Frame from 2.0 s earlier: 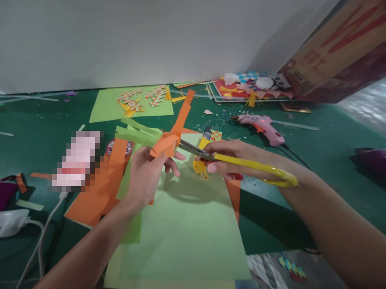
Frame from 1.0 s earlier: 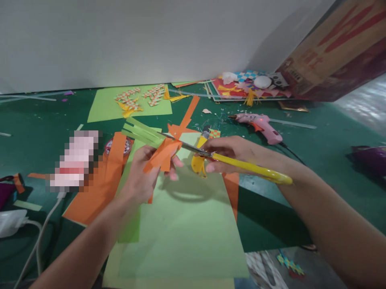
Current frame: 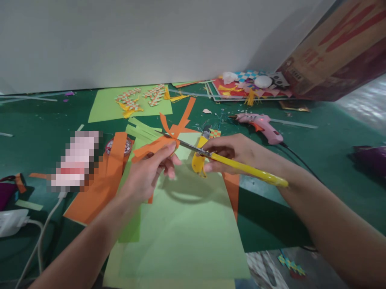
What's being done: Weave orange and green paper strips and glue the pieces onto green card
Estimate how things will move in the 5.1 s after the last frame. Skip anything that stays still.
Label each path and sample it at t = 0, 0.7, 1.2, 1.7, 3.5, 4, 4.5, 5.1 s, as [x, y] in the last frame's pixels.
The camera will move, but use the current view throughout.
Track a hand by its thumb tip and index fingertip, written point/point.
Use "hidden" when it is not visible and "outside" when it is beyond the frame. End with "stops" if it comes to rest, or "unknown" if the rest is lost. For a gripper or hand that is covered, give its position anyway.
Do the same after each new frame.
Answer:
scissors with yellow and red handles: [217, 157] [217, 150] [228, 122] [230, 127] [232, 126] [228, 134] [223, 138] [221, 139]
woven orange and green paper strips: [163, 144] [170, 140] [185, 152] [193, 154] [180, 146] stops
left hand: [175, 142]/[174, 161] [176, 141]/[174, 163] [189, 154]/[173, 169] [195, 151]/[186, 165] [186, 147]/[174, 147] [180, 144]/[172, 148] stops
right hand: [199, 170]/[200, 162] [199, 159]/[201, 149] [226, 112]/[212, 128] [204, 144]/[205, 149] [200, 143]/[207, 143] [198, 149]/[208, 143] [195, 160]/[204, 146] [194, 164]/[202, 148]

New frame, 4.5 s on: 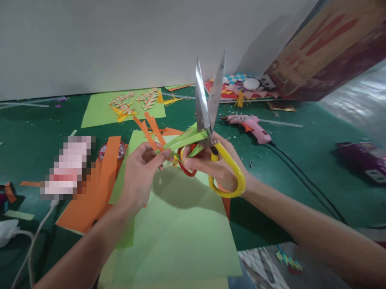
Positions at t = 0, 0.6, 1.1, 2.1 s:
right hand: [183, 164]/[192, 150] [182, 169]/[191, 152] [180, 172]/[188, 154] [179, 173]/[187, 152]

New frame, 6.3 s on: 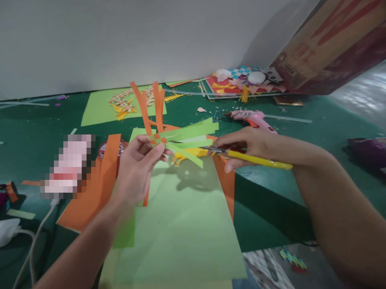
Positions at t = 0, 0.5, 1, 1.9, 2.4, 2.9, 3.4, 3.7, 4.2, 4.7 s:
scissors with yellow and red handles: [229, 153] [221, 158] [220, 156] [223, 156] [223, 158] [219, 158] [216, 161] [214, 161] [212, 162] [207, 156]
left hand: [166, 144]/[151, 144] [171, 145]/[161, 150] [167, 144]/[161, 149] [176, 147]/[170, 156] [168, 145]/[168, 152] [166, 144]/[163, 152] [164, 143]/[161, 151] [162, 143]/[162, 151] [163, 144]/[164, 153] [160, 141]/[159, 149]
right hand: [220, 171]/[215, 161] [210, 173]/[206, 166] [209, 171]/[206, 169] [212, 168]/[204, 168] [210, 171]/[202, 170] [210, 171]/[200, 168] [215, 175]/[198, 170] [209, 176]/[197, 170] [202, 178]/[194, 169] [198, 172]/[195, 160]

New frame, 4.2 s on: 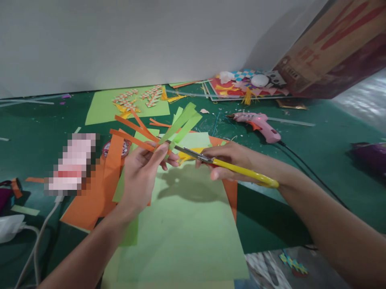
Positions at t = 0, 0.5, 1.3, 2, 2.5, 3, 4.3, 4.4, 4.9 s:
scissors with yellow and red handles: [216, 162] [211, 157] [230, 126] [242, 132] [249, 118] [284, 166] [239, 173] stops
woven orange and green paper strips: [162, 144] [161, 142] [178, 153] [191, 164] [174, 147] [173, 150] [178, 158] stops
left hand: [168, 144]/[169, 153] [165, 141]/[163, 149] [188, 154]/[177, 160] [193, 173]/[190, 161] [180, 158]/[165, 157] [178, 154]/[159, 134] [186, 165]/[173, 148] stops
right hand: [207, 177]/[197, 169] [203, 171]/[199, 160] [209, 138]/[207, 128] [213, 143]/[216, 124] [230, 125]/[224, 115] [265, 176]/[253, 168] [224, 189]/[225, 180] [222, 188]/[224, 179] [221, 188]/[231, 181]

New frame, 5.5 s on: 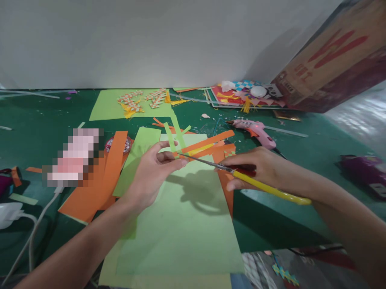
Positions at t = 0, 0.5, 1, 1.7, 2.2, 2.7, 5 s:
scissors with yellow and red handles: [234, 172] [252, 152] [223, 139] [246, 122] [223, 137] [232, 134] hidden
woven orange and green paper strips: [179, 155] [182, 150] [186, 153] [183, 153] [195, 158] [191, 156] [183, 158]
left hand: [188, 160]/[177, 145] [188, 155]/[179, 143] [194, 160]/[185, 149] [192, 152]/[183, 148] [203, 168]/[194, 166] [185, 137]/[192, 155] [199, 164]/[190, 170]
right hand: [223, 186]/[229, 181] [240, 155]/[232, 161] [203, 153]/[203, 136] [226, 124]/[233, 118] [204, 159]/[209, 136] [204, 145]/[217, 133] unknown

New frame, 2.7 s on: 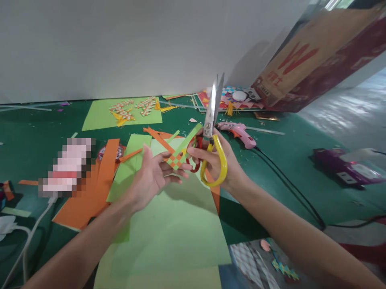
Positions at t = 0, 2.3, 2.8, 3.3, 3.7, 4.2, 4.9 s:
scissors with yellow and red handles: [209, 139] hidden hidden [221, 172] [221, 173] [223, 170] [222, 145]
woven orange and green paper strips: [176, 160] [169, 162] [170, 163] [169, 163] [170, 163] [169, 163] [173, 161]
left hand: [166, 144]/[177, 159] [183, 167]/[176, 172] [183, 168]/[178, 173] [184, 168]/[177, 174] [183, 167]/[177, 172] [182, 166]/[174, 172] [180, 162]/[175, 170]

